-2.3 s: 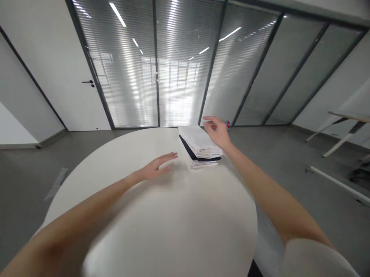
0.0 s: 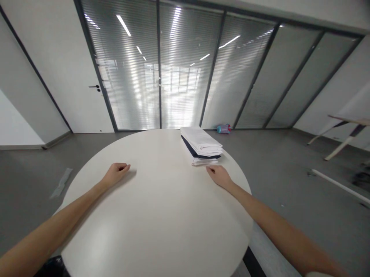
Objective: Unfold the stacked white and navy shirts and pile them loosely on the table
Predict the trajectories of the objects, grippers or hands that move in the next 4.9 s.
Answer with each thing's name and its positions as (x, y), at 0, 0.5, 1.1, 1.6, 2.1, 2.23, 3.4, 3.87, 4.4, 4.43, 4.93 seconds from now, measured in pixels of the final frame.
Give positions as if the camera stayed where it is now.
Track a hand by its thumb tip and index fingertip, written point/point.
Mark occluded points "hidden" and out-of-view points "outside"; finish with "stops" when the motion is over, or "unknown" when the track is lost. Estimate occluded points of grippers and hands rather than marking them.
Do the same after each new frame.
white shirt: (201, 138) (201, 138) (201, 133) (159, 164) (151, 186) (152, 187) (142, 191) (142, 215) (149, 218) (149, 218) (157, 213)
left hand: (133, 166)/(122, 173) (170, 143)/(168, 149) (196, 129)/(195, 130) (153, 177)/(155, 179) (139, 173)/(145, 168) (147, 173)/(156, 167) (132, 193)/(132, 190) unknown
right hand: (207, 166)/(212, 174) (208, 134)/(214, 139) (212, 133)/(211, 131) (146, 153)/(142, 155) (161, 167)/(163, 163) (165, 166)/(165, 164) (159, 185)/(159, 179) (180, 272)/(172, 268) (170, 182)/(167, 179) (170, 181)/(167, 179) (221, 166)/(220, 164)

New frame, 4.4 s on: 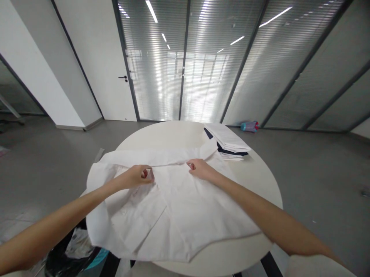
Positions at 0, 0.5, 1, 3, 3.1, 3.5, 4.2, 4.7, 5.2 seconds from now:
white shirt: (171, 200) (179, 197) (178, 191) hidden (131, 66) (134, 115) (133, 140) (138, 141) (140, 138)
left hand: (153, 180)/(152, 173) (146, 144)/(146, 141) (149, 123)/(143, 119) unknown
right hand: (192, 171)/(188, 169) (253, 164)/(252, 161) (268, 168)/(267, 170) (165, 118)/(183, 93) (163, 139)/(176, 117) (162, 119)/(159, 116) (170, 143)/(168, 137) (228, 146)/(227, 138) (239, 143)/(234, 139)

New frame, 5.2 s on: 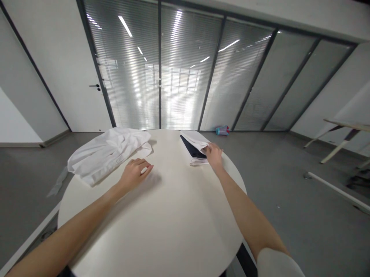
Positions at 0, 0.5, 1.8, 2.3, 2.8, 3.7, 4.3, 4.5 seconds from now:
white shirt: (197, 140) (146, 155) (164, 187) (153, 205) (155, 205) (163, 229) (162, 222) (161, 224)
left hand: (153, 165)/(151, 169) (119, 143)/(141, 142) (158, 183)/(159, 184) (50, 182)/(51, 184) (148, 209)/(147, 200) (149, 188)/(149, 191) (144, 151)/(146, 150) (151, 172)/(152, 175)
right hand: (210, 147)/(206, 143) (179, 160)/(171, 157) (186, 167)/(177, 165) (238, 157)/(232, 157) (181, 187)/(176, 185) (175, 183)/(176, 187) (169, 197)/(163, 189) (170, 180)/(169, 183)

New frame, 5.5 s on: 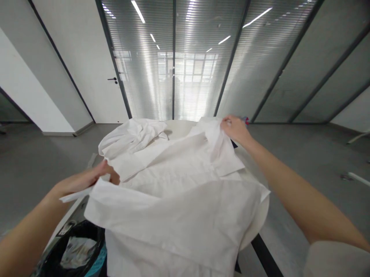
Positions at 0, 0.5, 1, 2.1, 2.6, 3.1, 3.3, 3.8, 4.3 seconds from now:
white shirt: (180, 196) (174, 205) (146, 168) (120, 136) (119, 110) (133, 138) (134, 137) (135, 130) (135, 130)
navy shirt: (234, 144) (234, 144) (234, 144) (234, 144) (234, 144) (234, 144) (234, 144) (215, 127) (176, 162)
left hand: (111, 169)/(113, 190) (160, 197)/(167, 187) (144, 133)/(147, 132) (129, 82)/(133, 81) (128, 107)/(108, 77) (149, 129)/(141, 121) (147, 129)/(139, 124) (159, 141)/(161, 148) (169, 155)/(163, 145)
right hand: (222, 121)/(221, 122) (180, 174)/(180, 175) (174, 126)/(172, 126) (134, 127)/(137, 112) (157, 116)/(157, 113) (193, 127)/(191, 129) (208, 131)/(209, 130) (221, 127)/(215, 125) (178, 161)/(178, 160)

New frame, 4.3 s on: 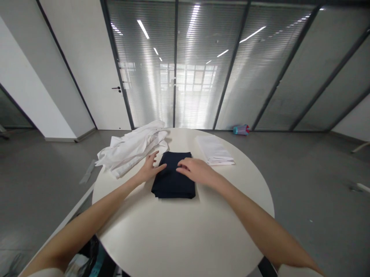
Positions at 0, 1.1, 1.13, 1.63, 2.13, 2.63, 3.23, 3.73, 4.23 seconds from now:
navy shirt: (175, 175) (146, 177) (146, 177) (152, 178) (158, 176) (162, 180) (156, 183) (164, 192) (157, 147)
left hand: (168, 165)/(163, 153) (112, 175)/(101, 165) (110, 175)/(98, 166) (146, 183)/(144, 177) (78, 167)/(77, 169) (159, 180)/(160, 174) (168, 267)/(175, 259) (155, 190)/(159, 175) (139, 121)/(137, 116)
right hand: (177, 171)/(178, 170) (174, 193)/(173, 191) (176, 191)/(175, 192) (162, 195)/(165, 187) (243, 179)/(245, 183) (182, 173)/(178, 166) (172, 146)/(172, 130) (177, 182)/(175, 174) (174, 116)/(174, 119)

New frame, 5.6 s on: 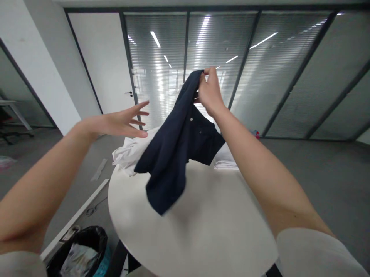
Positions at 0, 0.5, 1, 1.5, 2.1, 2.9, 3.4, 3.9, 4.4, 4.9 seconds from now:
navy shirt: (176, 142) (133, 94) (140, 115) (148, 137) stops
white shirt: (225, 158) (225, 158) (225, 158) (221, 153) (186, 166) (181, 161) (170, 162) (170, 163) (183, 195) (186, 193)
left hand: (147, 140)/(153, 114) (130, 87)/(122, 78) unknown
right hand: (194, 66)/(192, 78) (193, 105)/(194, 102) (215, 143)/(214, 144) (221, 160)/(217, 155) (177, 182)/(172, 179) (198, 159)/(197, 157) (184, 176)/(181, 165) (188, 171)/(185, 172) (252, 185)/(248, 187) (227, 165)/(224, 164)

